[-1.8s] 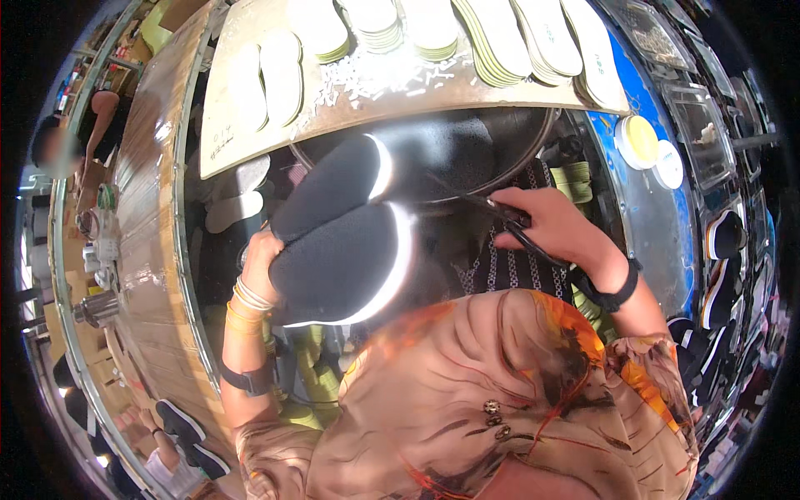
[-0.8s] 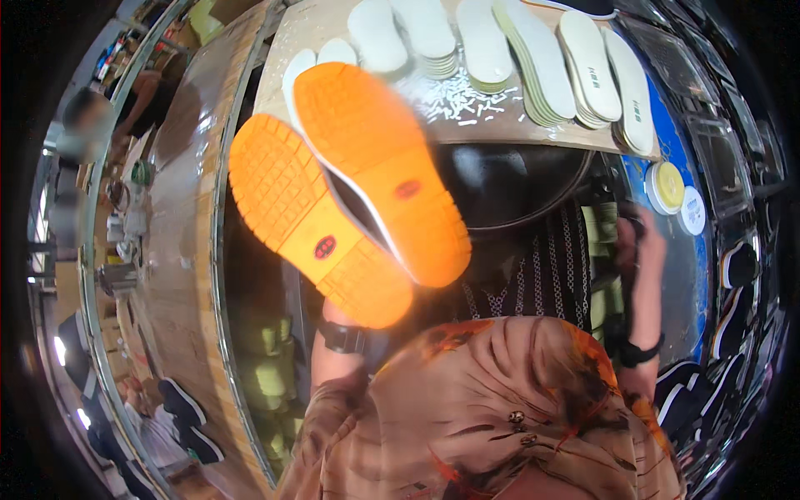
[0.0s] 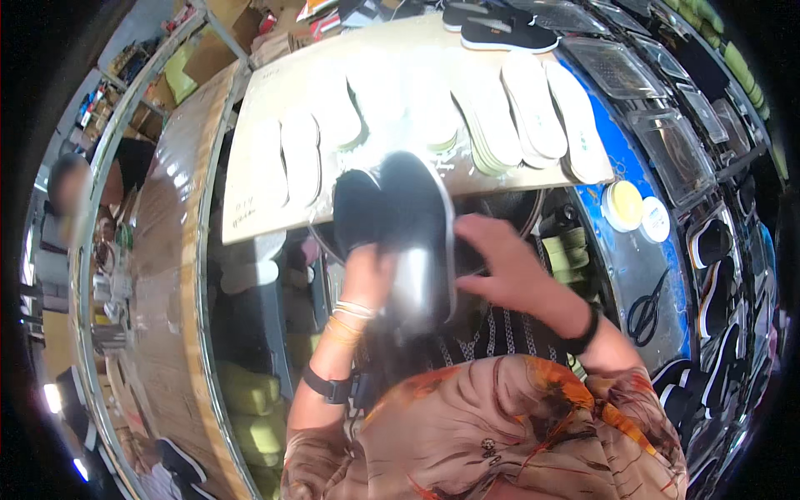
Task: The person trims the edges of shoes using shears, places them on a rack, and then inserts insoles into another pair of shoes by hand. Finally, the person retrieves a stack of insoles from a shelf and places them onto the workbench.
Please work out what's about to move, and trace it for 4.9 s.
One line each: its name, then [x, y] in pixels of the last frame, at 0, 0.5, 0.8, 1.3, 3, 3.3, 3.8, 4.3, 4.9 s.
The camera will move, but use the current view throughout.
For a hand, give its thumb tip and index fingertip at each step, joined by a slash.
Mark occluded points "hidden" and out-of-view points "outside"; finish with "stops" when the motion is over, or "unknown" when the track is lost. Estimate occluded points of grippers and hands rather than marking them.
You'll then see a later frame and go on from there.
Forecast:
pair of black slip-on shoes with orange soles: [394, 237] [395, 243] [395, 243] [395, 243] [404, 248] [389, 234] [338, 277] [159, 150] [160, 152]
pair of black slip-on shoes with orange soles: [712, 269] [712, 269] [712, 269] [712, 269] [712, 269] [712, 269] [712, 269] [704, 235] [691, 197]
white insole with green underside: [338, 110] [323, 89] [325, 91] [228, 143] [369, 260] [366, 247] [334, 285] hidden hidden
white insole with green underside: [385, 94] [369, 88] [369, 85] [441, 44] [422, 252] [417, 242] [395, 293] hidden hidden
left hand: [393, 256]/[376, 247] [355, 134]/[337, 115] [350, 133]/[346, 125] [181, 182]/[195, 172] [381, 293]/[374, 286] [414, 263]/[388, 258] [358, 281]/[354, 277] [135, 149]/[135, 150] [398, 277]/[398, 273]
right hand: [466, 281]/[463, 226] [395, 128]/[389, 112] [385, 125]/[382, 122] [543, 41]/[533, 21] [428, 295]/[433, 289] [430, 300]/[410, 274] [468, 264]/[465, 252] [492, 246]/[490, 235] [705, 220]/[711, 213]

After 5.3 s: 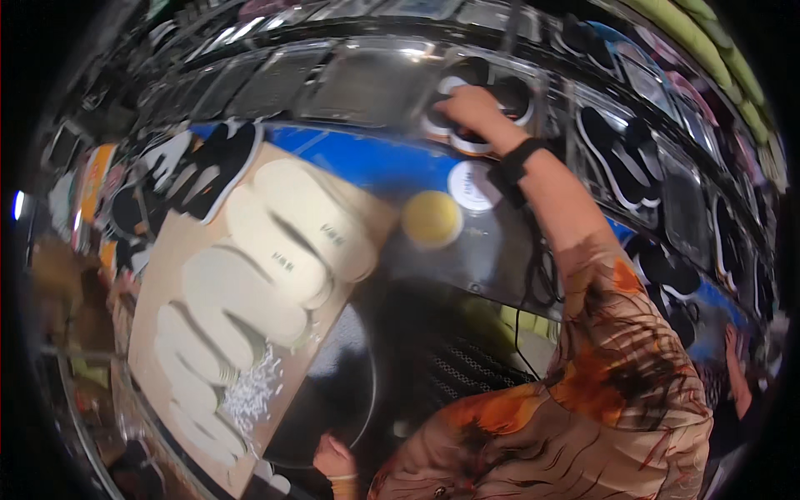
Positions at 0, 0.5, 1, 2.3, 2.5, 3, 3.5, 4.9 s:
pair of black slip-on shoes with orange soles: [152, 497] outside outside outside outside outside hidden hidden
pair of black slip-on shoes with orange soles: [481, 106] [300, 478] [307, 488] [310, 487] outside [330, 498] [318, 482] [307, 427]
black metal shears: [540, 269] [540, 269] [540, 269] [344, 434] [329, 461] [335, 453] [354, 473] [538, 289]
left hand: [333, 438]/[332, 434] [307, 467]/[291, 439] [286, 470]/[277, 470] [307, 497]/[307, 484] outside outside outside/[303, 488] [317, 452]/[310, 454]
right hand: [439, 108]/[449, 105] [372, 430]/[399, 423] [372, 448]/[343, 441] [363, 416]/[342, 391] [360, 450]/[316, 427] [367, 435]/[328, 413] [398, 445]/[370, 423] [365, 415]/[339, 395]

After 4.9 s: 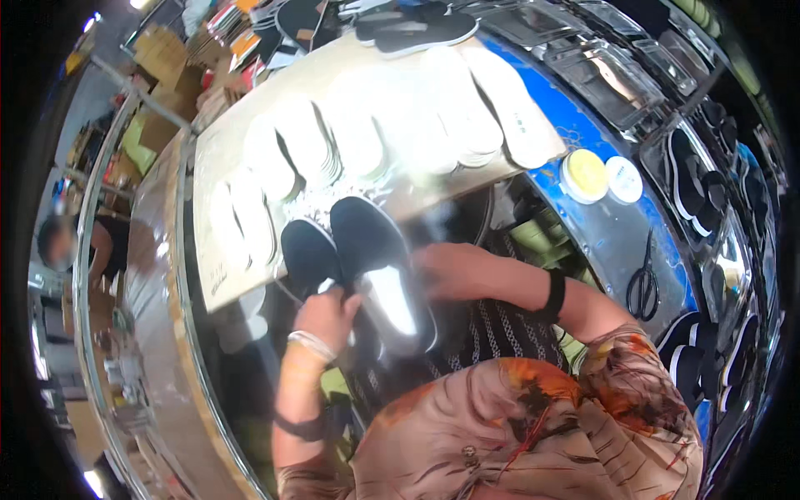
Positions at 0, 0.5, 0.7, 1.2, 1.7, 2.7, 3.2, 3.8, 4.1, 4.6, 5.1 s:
pair of black slip-on shoes with orange soles: [356, 269] [363, 284] [363, 284] [363, 284] [363, 284] [363, 284] [363, 284] [350, 275] [349, 267] [364, 283] [338, 276]
white insole with green underside: [356, 135] [354, 102] [347, 107] [341, 116] [230, 300] [290, 412] [328, 364] [329, 303] [325, 301] [342, 327] [319, 319]
white insole with green underside: [415, 125] [405, 113] [401, 112] [398, 117] [481, 173] [355, 422] [365, 379] [377, 295] [378, 288] [398, 312] [368, 303]
left hand: [351, 297]/[338, 297] [407, 165]/[382, 132] [383, 171]/[367, 136] [360, 151]/[353, 141] [159, 339]/[174, 327] [275, 415]/[275, 410] [352, 414]/[348, 395] [343, 342]/[337, 330] [345, 340]/[342, 336] [369, 280]/[375, 286] [337, 318]/[333, 313]
right hand: [431, 285]/[417, 254] [446, 164]/[443, 149] [435, 172]/[433, 158] [432, 172]/[434, 166] [620, 105]/[603, 79] [414, 439]/[398, 437] [415, 419]/[406, 414] [395, 325]/[393, 321] [403, 325]/[401, 317] [426, 313]/[421, 306] [403, 318]/[399, 311]

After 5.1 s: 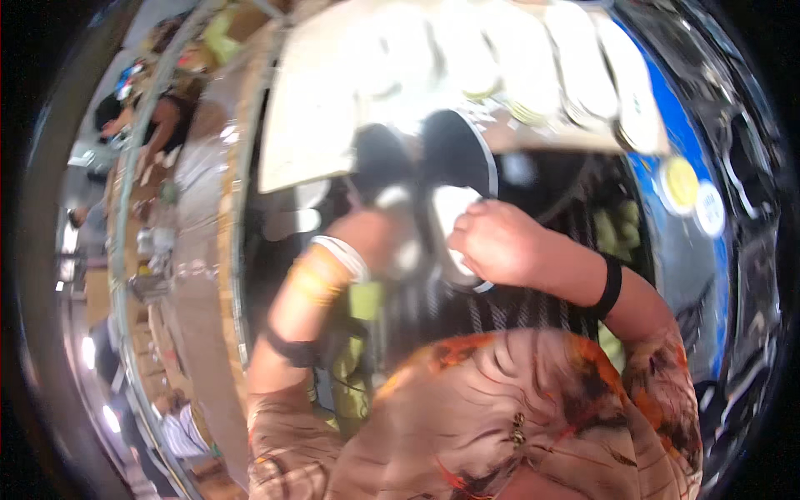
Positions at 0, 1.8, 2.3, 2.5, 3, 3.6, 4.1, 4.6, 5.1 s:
pair of black slip-on shoes with orange soles: [425, 194] hidden hidden [220, 108] stops
pair of black slip-on shoes with black soles: [752, 213] [752, 213] [740, 127] [746, 139] [603, 60] [382, 252] [502, 214] [496, 210] [390, 245]
black metal shears: [691, 333] [691, 333] [691, 333] [691, 333] [691, 333] [691, 333] [691, 333] [694, 316] [568, 235]
left hand: [416, 230]/[413, 224] [272, 104]/[279, 98] [437, 225]/[439, 219] [442, 217]/[443, 216] [427, 192]/[444, 187] [381, 216]/[432, 202] [486, 222]/[451, 196] [465, 203]/[437, 211] [363, 253]/[352, 261]
right hand: [483, 252]/[481, 244] [600, 191]/[596, 168] [727, 146]/[734, 131] [735, 141]/[743, 141] [573, 212]/[601, 222] [443, 252]/[454, 193] [522, 236]/[530, 208] [690, 336]/[697, 334] [569, 256]/[561, 206]

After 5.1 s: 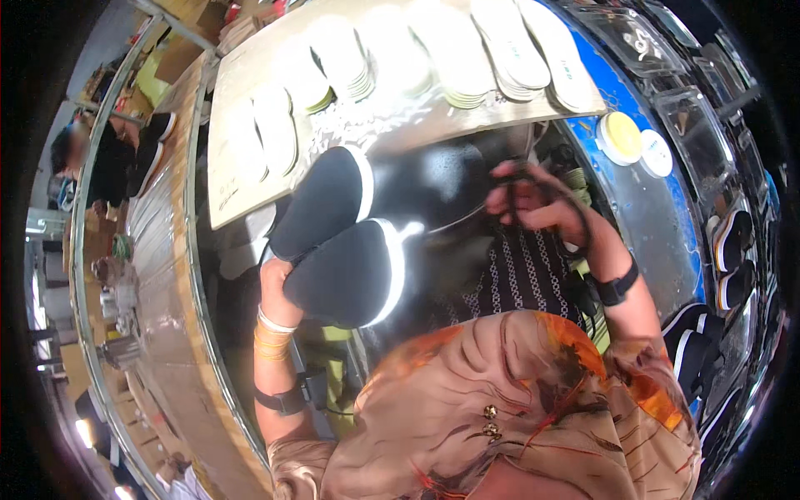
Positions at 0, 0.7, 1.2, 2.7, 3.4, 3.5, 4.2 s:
pair of black slip-on shoes with black soles: [338, 244] [345, 253] [277, 231] [117, 220] [62, 291] [57, 294] hidden
black metal shears: [519, 194] [468, 226] [447, 230] [463, 220] [401, 238] [399, 234] [458, 193]
left hand: [312, 263]/[302, 274] [326, 274]/[317, 273] [317, 259]/[309, 238] [114, 266]/[111, 275] [59, 263]/[58, 278] [60, 252]/[55, 271] [121, 84]/[115, 69]
right hand: [525, 214]/[504, 169] [480, 255]/[467, 210] [457, 258]/[444, 212] [455, 234]/[448, 196] [412, 259]/[400, 227] [412, 257]/[400, 225] [440, 208]/[449, 183]

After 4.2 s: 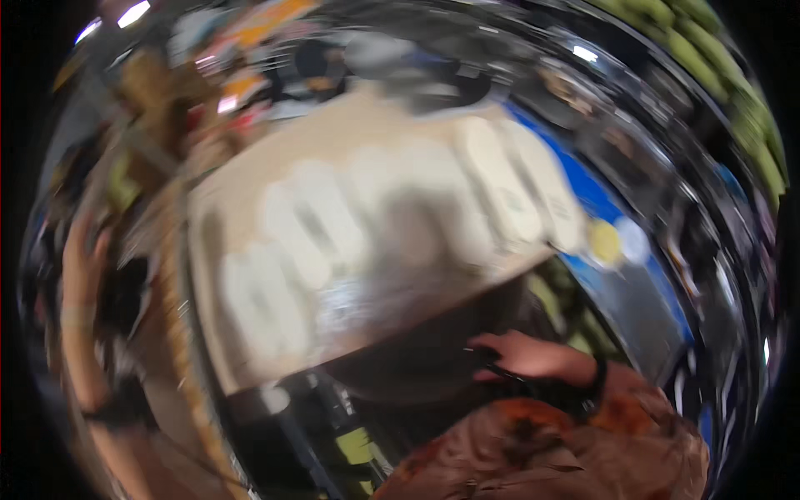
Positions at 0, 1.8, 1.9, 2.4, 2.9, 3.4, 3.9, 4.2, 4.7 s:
pair of black slip-on shoes with orange soles: hidden [469, 390] [434, 426] [426, 393] [401, 440] [416, 439] [398, 424] [363, 418] [375, 407]
black metal shears: [490, 360] [460, 445] [410, 483] [511, 352] [503, 364] [514, 372] [516, 387] [497, 402] [651, 311]
left hand: [102, 230]/[91, 205] [383, 405]/[384, 385] [362, 398]/[370, 380] [417, 383]/[397, 393] [366, 449]/[362, 441] [365, 458]/[362, 443] [364, 431]/[362, 423] [382, 447]/[386, 444] [391, 400]/[392, 403]
right hand: [480, 379]/[477, 347] [500, 424]/[464, 414] [452, 451]/[417, 451] [505, 376]/[497, 344] [509, 389]/[496, 351] [521, 394]/[511, 366] [526, 407]/[516, 379] [507, 422]/[494, 392] [644, 313]/[651, 298]

